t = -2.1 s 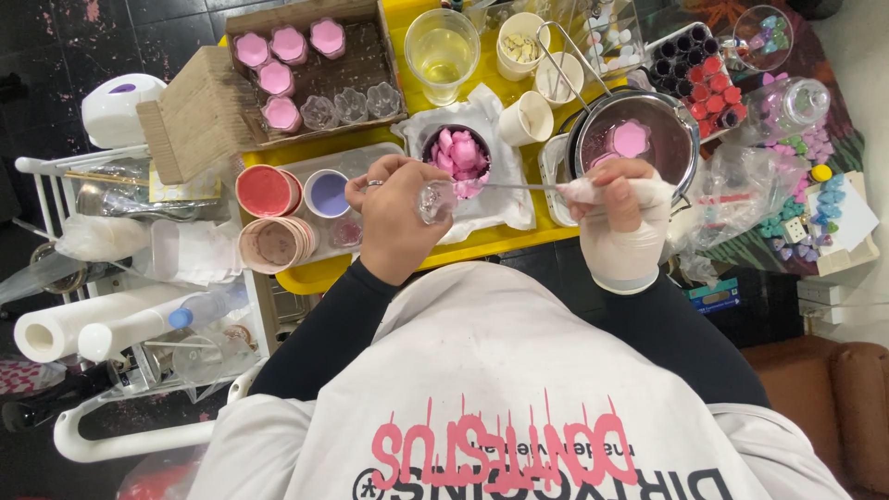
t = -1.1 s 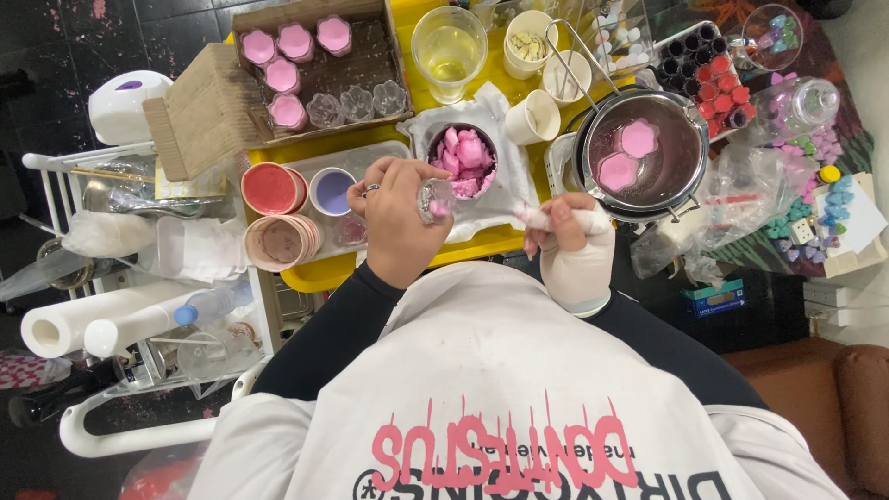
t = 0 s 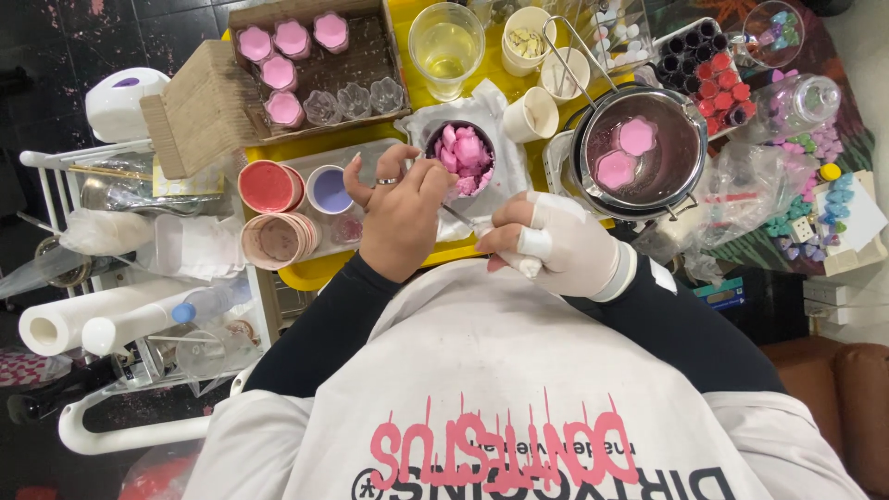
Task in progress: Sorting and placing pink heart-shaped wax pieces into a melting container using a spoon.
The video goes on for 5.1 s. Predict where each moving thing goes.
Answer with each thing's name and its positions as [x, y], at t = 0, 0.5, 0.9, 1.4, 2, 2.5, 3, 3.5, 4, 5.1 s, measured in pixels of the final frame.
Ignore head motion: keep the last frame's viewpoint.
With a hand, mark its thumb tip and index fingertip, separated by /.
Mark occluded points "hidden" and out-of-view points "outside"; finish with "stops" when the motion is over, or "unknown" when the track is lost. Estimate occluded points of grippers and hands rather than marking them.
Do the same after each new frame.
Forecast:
metal spoon with white-wrapped handle: [481, 233] [501, 243] [474, 242] [514, 226] [512, 214] [486, 226] [485, 224] [512, 238] [499, 228] [501, 228]
left hand: [435, 190]/[449, 181] [431, 187]/[447, 181] [430, 186]/[449, 180] [423, 174]/[440, 166] [429, 182]/[441, 163] [438, 188]/[438, 168] [435, 185]/[438, 170] [426, 184]/[452, 171] [430, 178]/[454, 171] [436, 185]/[453, 169]
right hand: [494, 260]/[485, 247] [515, 277]/[507, 262] [491, 277]/[481, 265] [516, 263]/[516, 242] [502, 241]/[510, 225] [482, 263]/[484, 246] [481, 262]/[483, 242] [515, 280]/[518, 261] [499, 263]/[498, 245] [505, 266]/[504, 248]

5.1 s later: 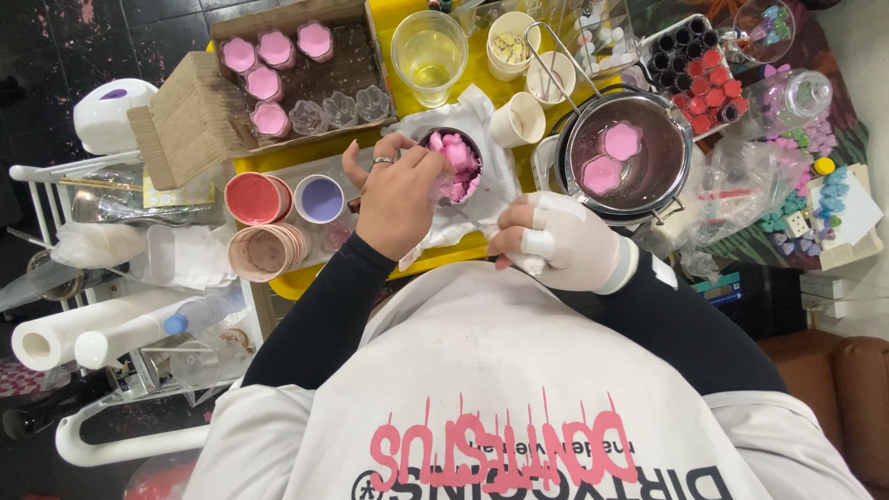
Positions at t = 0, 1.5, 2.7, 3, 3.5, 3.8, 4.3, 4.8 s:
clear flower-shaped plastic mold: [442, 187] [436, 203] [437, 215] [431, 212] [390, 200] [314, 105] [368, 49] [369, 60]
metal spoon with white-wrapped handle: [493, 231] [550, 192] [546, 206] [572, 198] [525, 197] [516, 201] [518, 200] [498, 201]
left hand: [428, 189]/[445, 173] [452, 240]/[463, 194] [457, 235]/[461, 198] [437, 220]/[446, 186] [410, 203]/[394, 174] [340, 123]/[312, 88] [381, 78]/[352, 53] [381, 75]/[343, 34]
right hand: [498, 268]/[496, 251] [601, 162]/[590, 172] [594, 181]/[583, 190] [627, 180]/[614, 186] [540, 197]/[538, 193] [536, 203]/[532, 199] [536, 206]/[534, 199] [505, 228]/[507, 207]

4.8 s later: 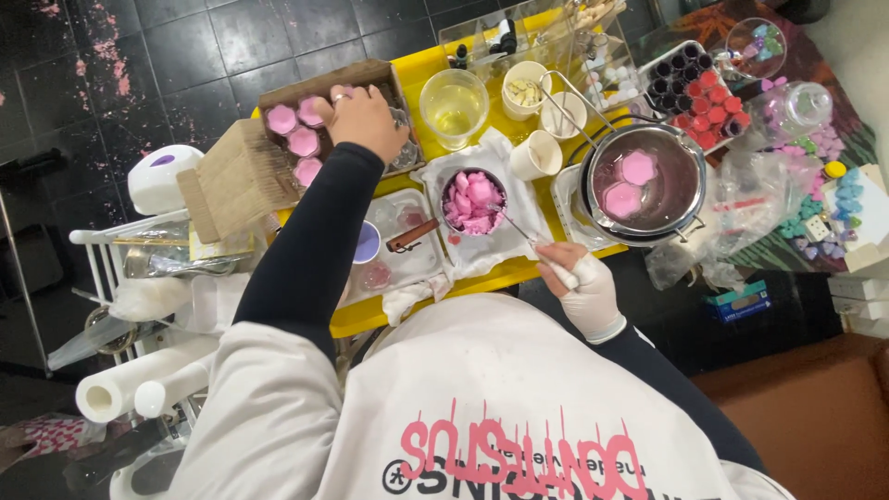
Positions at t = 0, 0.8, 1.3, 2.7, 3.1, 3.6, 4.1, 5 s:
metal spoon with white-wrapped handle: [532, 244] [528, 238] [534, 253] [555, 228] [526, 235] [523, 236] [534, 221] [530, 225]
left hand: [406, 130]/[369, 96] [434, 226]/[422, 216] [431, 224]/[420, 226] [442, 208]/[439, 192] [479, 236]/[477, 215] [483, 221]/[492, 224] [486, 211]/[497, 214] [489, 212]/[490, 208]
right hand: [541, 270]/[541, 251] [543, 267]/[524, 249] [544, 274]/[532, 263] [570, 229]/[568, 226] [535, 242]/[529, 231] [528, 251]/[534, 243] [546, 231]/[545, 223] [541, 234]/[545, 231]

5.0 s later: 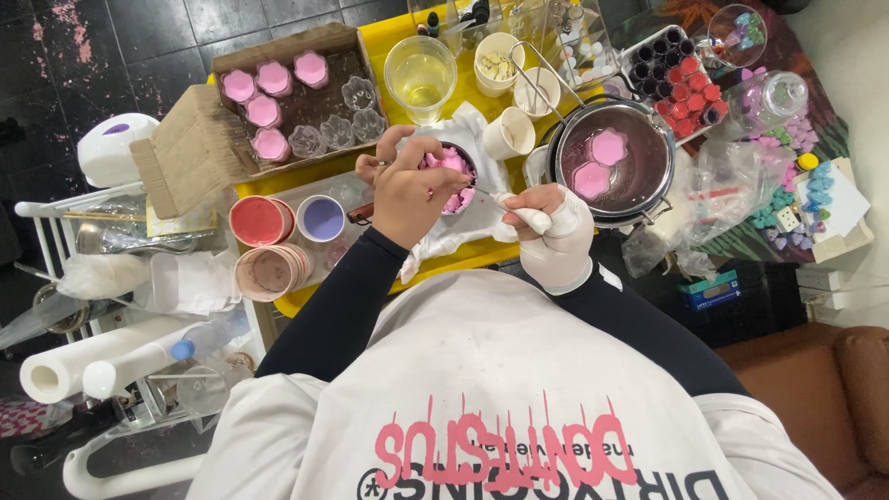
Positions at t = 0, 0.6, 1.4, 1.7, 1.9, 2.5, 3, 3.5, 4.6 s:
metal spoon with white-wrapped handle: [500, 200] [498, 198] [477, 221] [479, 221] [481, 219] [494, 213] [489, 227] [483, 237] [499, 231]
left hand: [461, 187]/[462, 182] [448, 194]/[459, 173] [440, 196]/[432, 153] [441, 188]/[436, 162] [441, 187]/[430, 159] [410, 214]/[407, 122] [443, 213]/[399, 124] [451, 210]/[426, 133] [343, 162]/[438, 171]
right hand: [512, 210]/[515, 205] [515, 209]/[510, 205] [486, 239]/[483, 236] [489, 237]/[488, 235] [495, 234]/[488, 230] [498, 224]/[503, 215] [492, 245]/[497, 240] [492, 261]/[492, 256] [501, 251]/[509, 251]

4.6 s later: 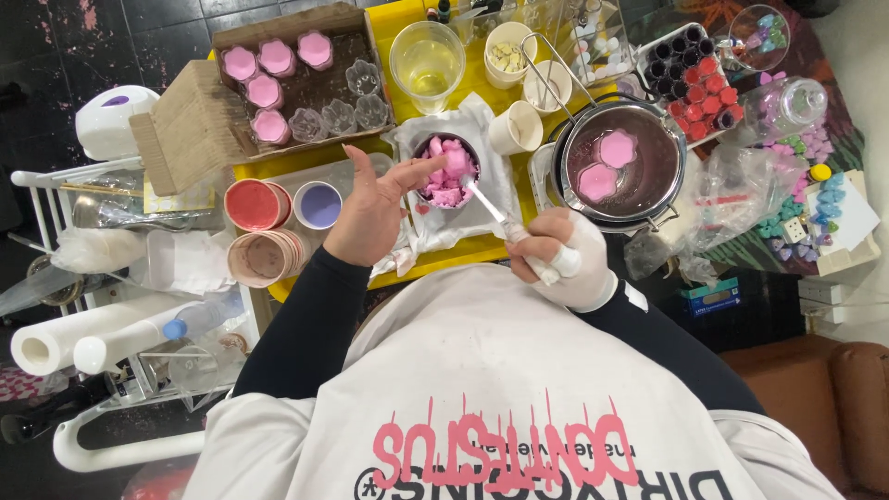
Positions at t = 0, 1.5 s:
metal spoon with white-wrapped handle: [508, 228] [514, 199]
left hand: [352, 150]/[448, 163] [373, 165]/[452, 159]
right hand: [509, 248]/[518, 248] [518, 204]/[522, 205]

